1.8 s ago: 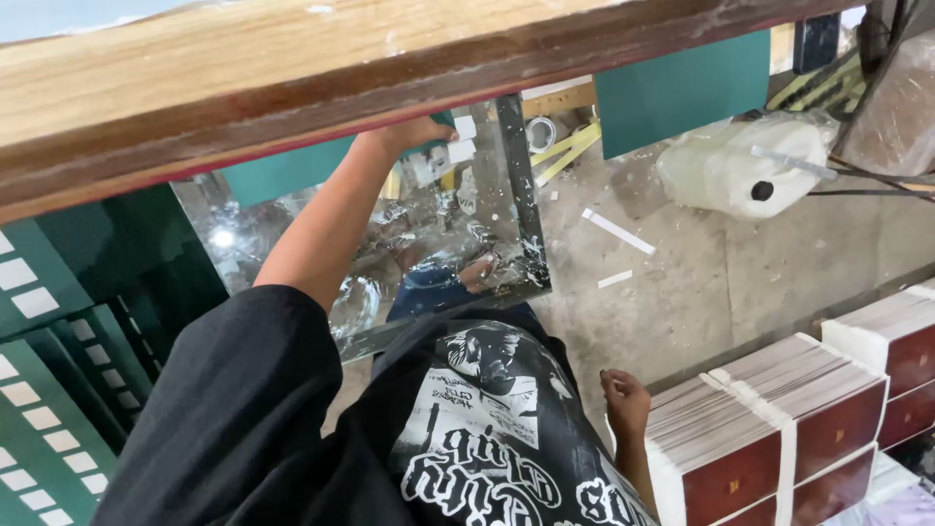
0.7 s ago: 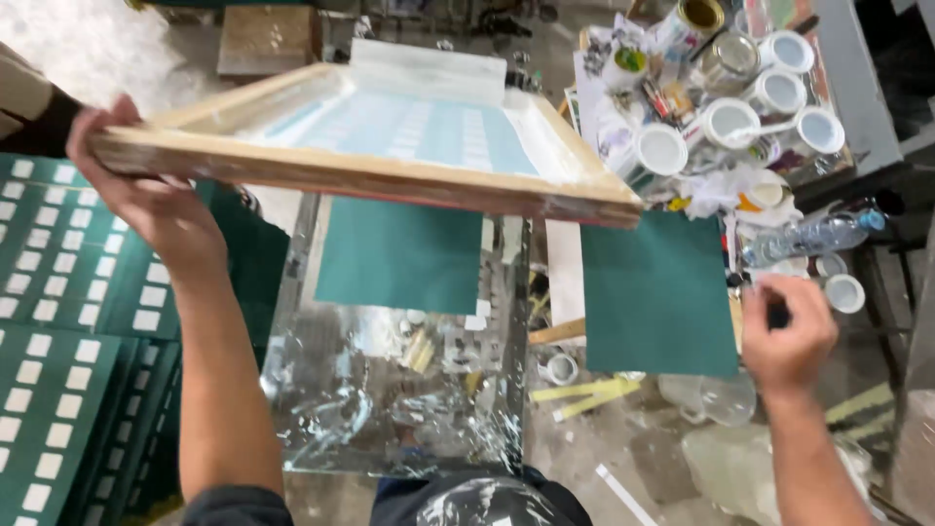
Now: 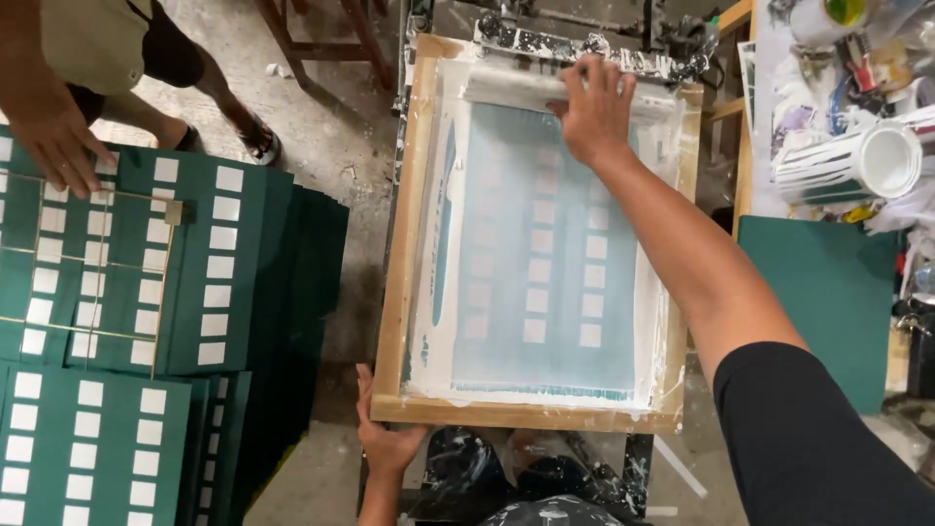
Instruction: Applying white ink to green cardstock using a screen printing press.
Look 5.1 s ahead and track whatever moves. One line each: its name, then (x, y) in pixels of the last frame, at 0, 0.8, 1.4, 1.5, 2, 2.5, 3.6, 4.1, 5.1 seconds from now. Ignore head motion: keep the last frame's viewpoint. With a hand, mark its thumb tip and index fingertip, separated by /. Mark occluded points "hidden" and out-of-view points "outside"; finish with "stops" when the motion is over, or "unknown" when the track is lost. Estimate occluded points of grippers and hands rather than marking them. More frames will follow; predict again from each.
wooden screen printing frame: (538, 241) (541, 224) (535, 233) (535, 233) (542, 229) (541, 231) (518, 107) stops
ink-covered squeegee: (562, 88) (565, 299) (559, 342) (561, 328) (567, 115) (573, 76) hidden hidden hidden
green cardstock sheet: (821, 300) (821, 300) (821, 300) (821, 300) (821, 300) (821, 300) (731, 276) (668, 290) (438, 303)
left hand: (432, 407)/(376, 375) (439, 384)/(374, 354) (443, 358)/(373, 338) (443, 363)/(380, 347) (420, 400)/(370, 380) (424, 406)/(367, 385) (667, 308)/(642, 291) (547, 312)/(541, 309) (564, 331)/(563, 279)
right hand: (549, 104)/(562, 77) (557, 289)/(553, 271) (538, 344)/(545, 314) (541, 323)/(549, 297) (553, 134)/(566, 90) (553, 100)/(564, 58) outside (725, 486)/(733, 485) outside

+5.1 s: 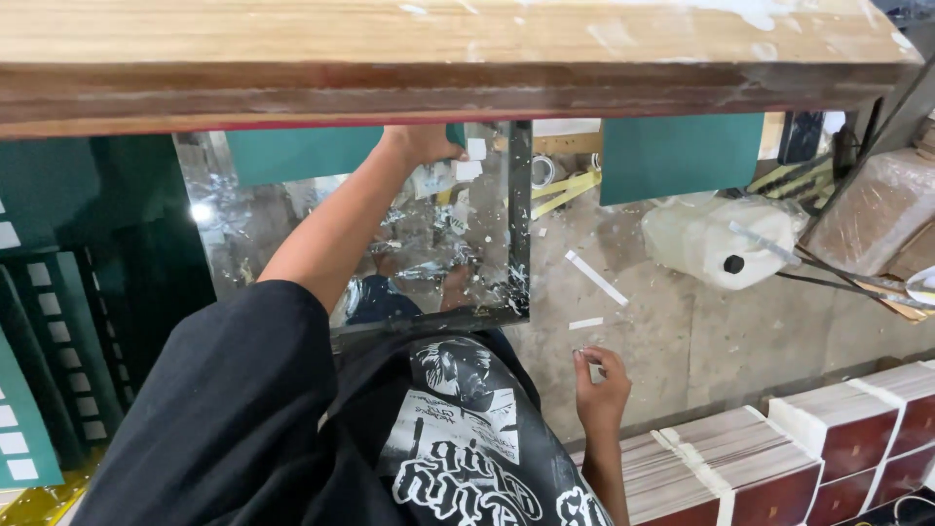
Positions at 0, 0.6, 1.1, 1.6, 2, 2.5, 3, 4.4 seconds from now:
wooden screen printing frame: (453, 61) (409, 27) outside (403, 13) (396, 10) (403, 16) (411, 48) outside
ink-covered squeegee: hidden hidden hidden outside outside (387, 81) (405, 153) outside
green cardstock sheet: (329, 150) (298, 91) (346, 123) stops
left hand: (468, 164)/(463, 104) (443, 161)/(441, 32) (148, 155)/outside (307, 242)/(236, 208) (300, 243)/(238, 213) (305, 224)/(241, 199) (322, 202)/(235, 181) (277, 229)/(172, 206)
right hand: (578, 355)/(584, 352) (600, 334)/(607, 330) outside outside outside (422, 97)/(410, 76) (422, 174)/(419, 135) unknown

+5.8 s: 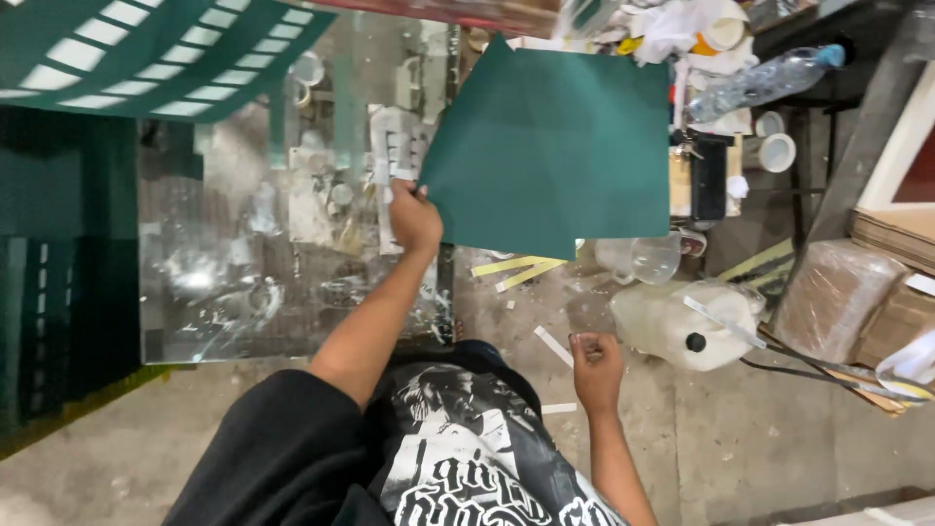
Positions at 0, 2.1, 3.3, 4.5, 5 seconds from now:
wooden screen printing frame: (467, 13) outside (303, 33) (327, 58) (321, 37)
green cardstock sheet: (511, 153) (226, 44) stops
left hand: (415, 188)/(406, 187) outside (234, 229)/(176, 195) (248, 227)/(188, 203) (240, 232)/(182, 207)
right hand: (573, 339)/(581, 339) (756, 96)/(758, 92) outside (355, 29)/outside outside

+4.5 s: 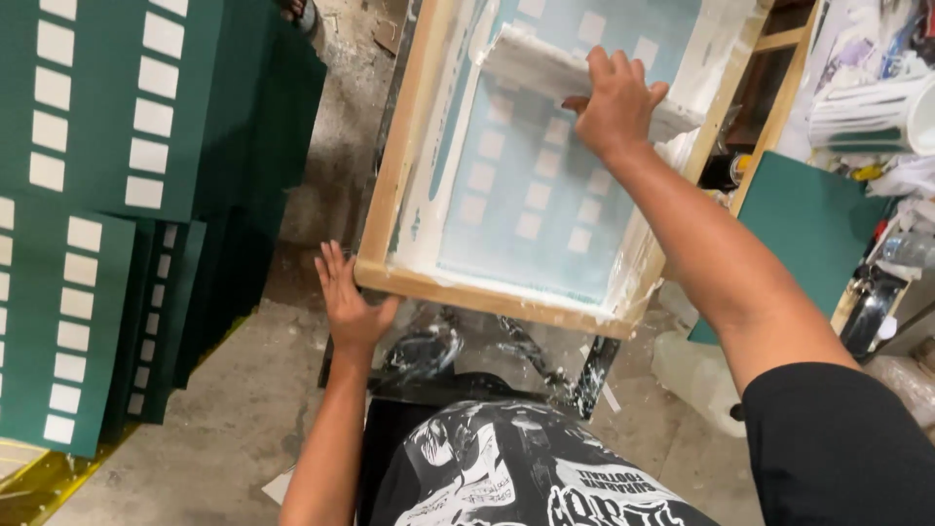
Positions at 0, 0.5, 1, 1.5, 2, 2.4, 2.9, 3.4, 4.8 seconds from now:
wooden screen printing frame: (548, 139) (549, 117) (637, 151) outside outside outside outside outside (565, 71)
ink-covered squeegee: (592, 85) outside outside outside outside hidden hidden hidden hidden
green cardstock sheet: (804, 234) (804, 234) (804, 234) (804, 234) (730, 258) (566, 257) (419, 199) (434, 203) hidden
left hand: (401, 283)/(352, 253) (398, 292)/(349, 260) (436, 341)/(291, 269) (642, 228)/(617, 228) (624, 235)/(620, 225) (446, 224)/(445, 209) (543, 218)/(543, 178) (549, 241)/(560, 189) (403, 263)/(339, 212)
right hand: (573, 99)/(591, 65) outside unknown

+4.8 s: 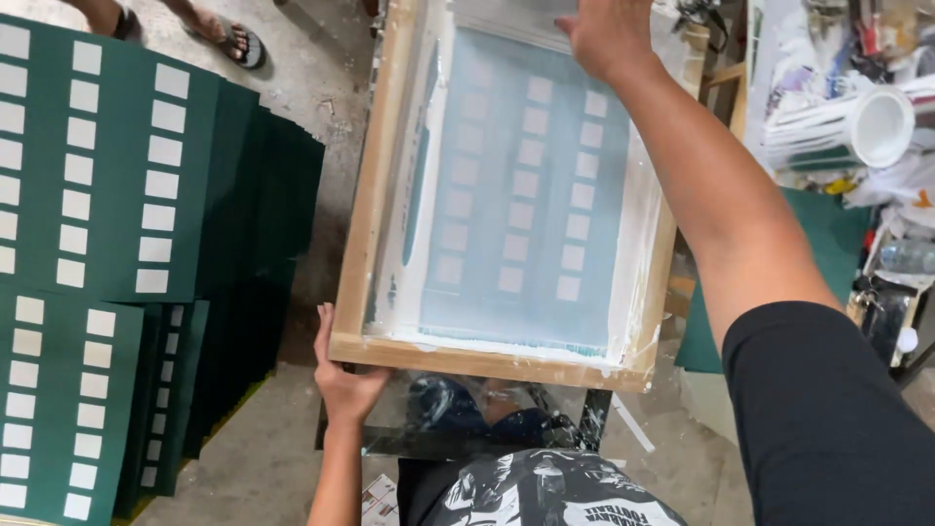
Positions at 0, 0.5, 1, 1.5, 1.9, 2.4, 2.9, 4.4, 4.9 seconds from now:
wooden screen printing frame: (519, 175) (490, 148) (508, 196) (500, 239) (510, 212) (508, 140) (540, 213) (581, 279) (581, 279)
ink-covered squeegee: hidden outside (505, 300) (504, 369) (518, 183) outside (582, 33) hidden hidden
green cardstock sheet: (811, 248) (811, 248) (811, 248) (811, 248) (811, 248) (811, 248) (811, 248) (704, 263) (513, 331)
left hand: (396, 350)/(330, 311) (385, 345)/(335, 315) (399, 323)/(336, 292) (411, 312)/(343, 294) (399, 321)/(339, 304) (386, 337)/(330, 318) (408, 376)/(300, 360) (612, 266)/(608, 253) (425, 276)/(424, 263)

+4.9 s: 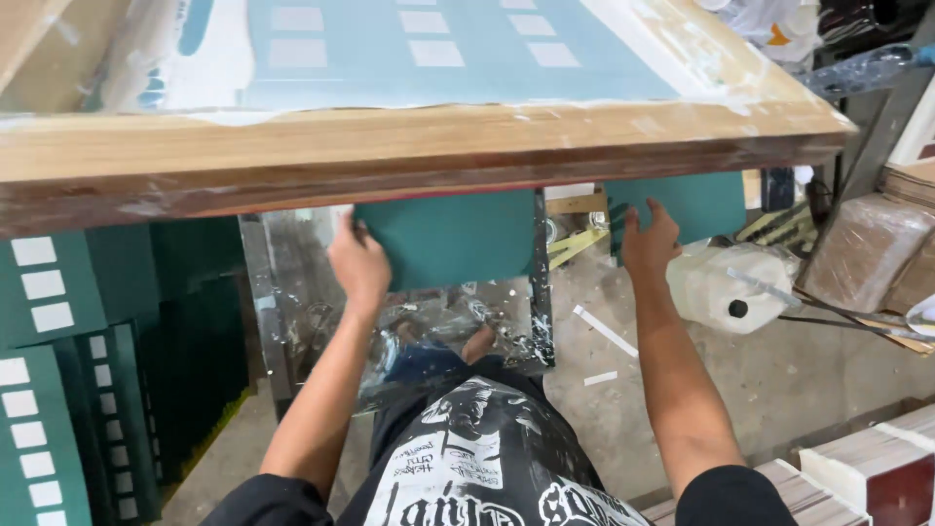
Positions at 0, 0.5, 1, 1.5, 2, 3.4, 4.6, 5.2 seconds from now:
wooden screen printing frame: (409, 88) (409, 88) (409, 88) (409, 88) (423, 52) (349, 68) (337, 76) (348, 48)
ink-covered squeegee: hidden hidden hidden hidden hidden (370, 74) (354, 1) outside
green cardstock sheet: (446, 238) (315, 230) (339, 208) (349, 174) (395, 173) hidden hidden hidden
left hand: (363, 221)/(360, 209) (436, 179)/(429, 145) (475, 216)/(464, 155) (453, 222)/(467, 120) (173, 189)/(64, 141) (328, 272)/(249, 251) (324, 266)/(257, 258) (316, 289)/(253, 274)
right hand: (627, 213)/(645, 203) (614, 361)/(621, 358) (625, 408)/(632, 407) (656, 398)/(659, 393) (829, 166)/(833, 152) (436, 103)/(425, 86) (426, 50)/(424, 3) outside

